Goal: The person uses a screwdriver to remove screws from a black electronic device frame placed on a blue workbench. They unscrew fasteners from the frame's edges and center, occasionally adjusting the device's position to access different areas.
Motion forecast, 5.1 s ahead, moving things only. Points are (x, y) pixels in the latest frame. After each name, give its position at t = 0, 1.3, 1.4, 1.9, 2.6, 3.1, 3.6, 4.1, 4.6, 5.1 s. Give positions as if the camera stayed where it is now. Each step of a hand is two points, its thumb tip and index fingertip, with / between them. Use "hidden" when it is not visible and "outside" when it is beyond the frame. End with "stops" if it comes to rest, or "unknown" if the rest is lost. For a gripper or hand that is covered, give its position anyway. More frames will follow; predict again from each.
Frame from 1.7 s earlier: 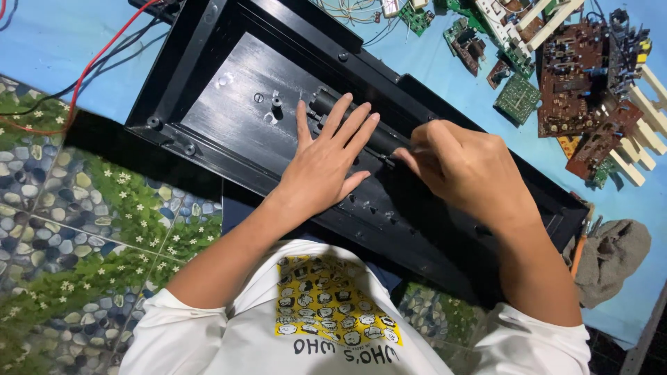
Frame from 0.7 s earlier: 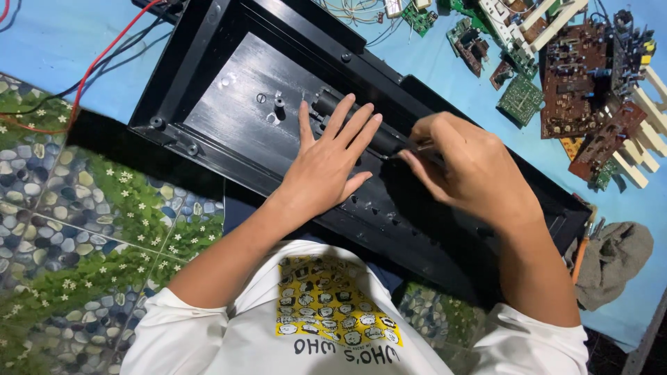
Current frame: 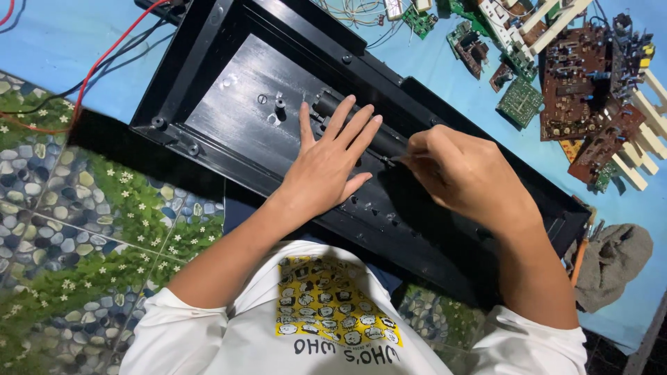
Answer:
screwdriver with clear handle: (417, 156) (422, 157) (424, 155) (498, 95) hidden hidden hidden hidden hidden (491, 197)
left hand: (368, 175)/(376, 117) (370, 176)/(378, 117) (369, 176)/(379, 117) (369, 178)/(382, 118) (369, 174)/(385, 117) (367, 174)/(385, 121) (365, 179)/(378, 120) (366, 179)/(376, 122) (363, 180)/(376, 124) (373, 179)/(407, 146)
right hand: (413, 157)/(419, 146) (408, 159)/(422, 153) (407, 157)/(428, 152) (509, 61)/(526, 46) (400, 79)/(404, 61) (386, 75)/(390, 62) (406, 75)/(405, 62) (413, 76)/(412, 64) (428, 69)/(429, 60) (500, 187)/(501, 180)

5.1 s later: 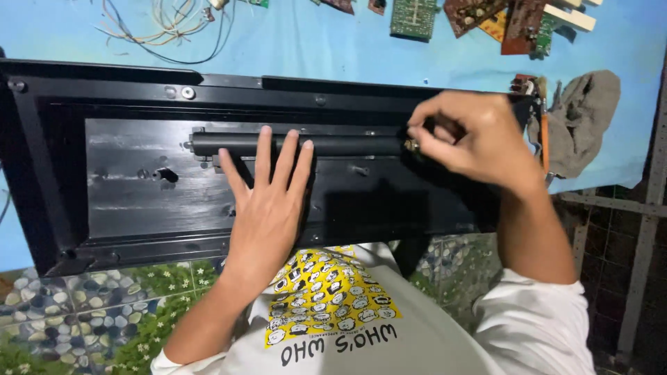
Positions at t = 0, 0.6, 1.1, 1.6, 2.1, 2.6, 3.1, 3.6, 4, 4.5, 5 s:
screwdriver with clear handle: (414, 146) (406, 152) (411, 150) (412, 155) (406, 157) (400, 168) (416, 171) (434, 173) (446, 175) (442, 175) (418, 171)
left hand: (294, 191)/(304, 142) (323, 155)/(338, 123) (332, 163)/(339, 121) stops
right hand: (418, 130)/(414, 124) (379, 158)/(375, 155) (377, 156)/(375, 155) (381, 155)/(378, 155) (381, 155)/(377, 156) (387, 162)/(374, 157) (404, 156)/(389, 145) (431, 173)/(419, 157) (456, 177)/(449, 162) (439, 169)/(458, 155) (415, 170)/(435, 157)

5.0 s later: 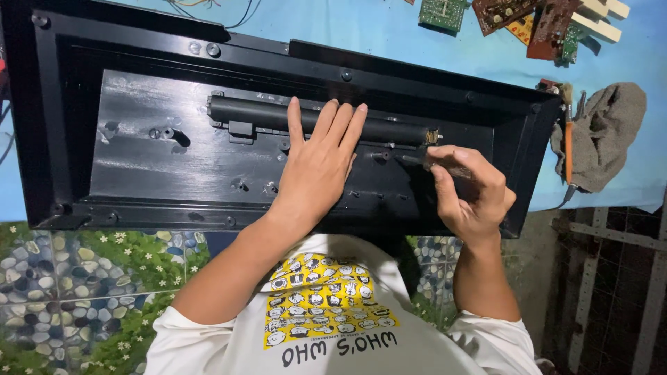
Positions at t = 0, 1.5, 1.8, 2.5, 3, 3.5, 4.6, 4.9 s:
screwdriver with clear handle: (438, 162) (434, 159) (434, 157) (428, 158) (428, 158) (427, 154) (435, 147) (435, 134)
right hand: (435, 162)/(458, 148) (427, 161)/(447, 152) (430, 158)/(451, 146) (418, 152)/(428, 140) (417, 152)/(425, 142) (413, 150)/(428, 152) (418, 142)/(432, 119) (427, 131)/(436, 116)

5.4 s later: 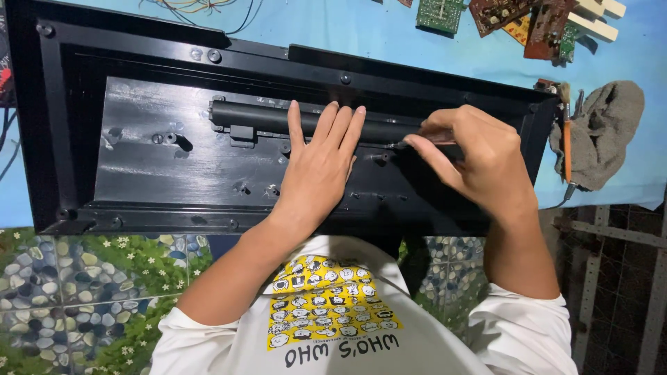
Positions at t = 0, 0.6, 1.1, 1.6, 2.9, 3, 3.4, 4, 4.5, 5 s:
right hand: (415, 134)/(423, 129) (413, 137)/(425, 118) (418, 136)/(430, 125) (419, 134)/(423, 112) (421, 136)/(424, 113) (421, 136)/(428, 110) (417, 137)/(423, 113) (420, 142)/(424, 127) (418, 134)/(425, 125) (423, 143)/(431, 133)

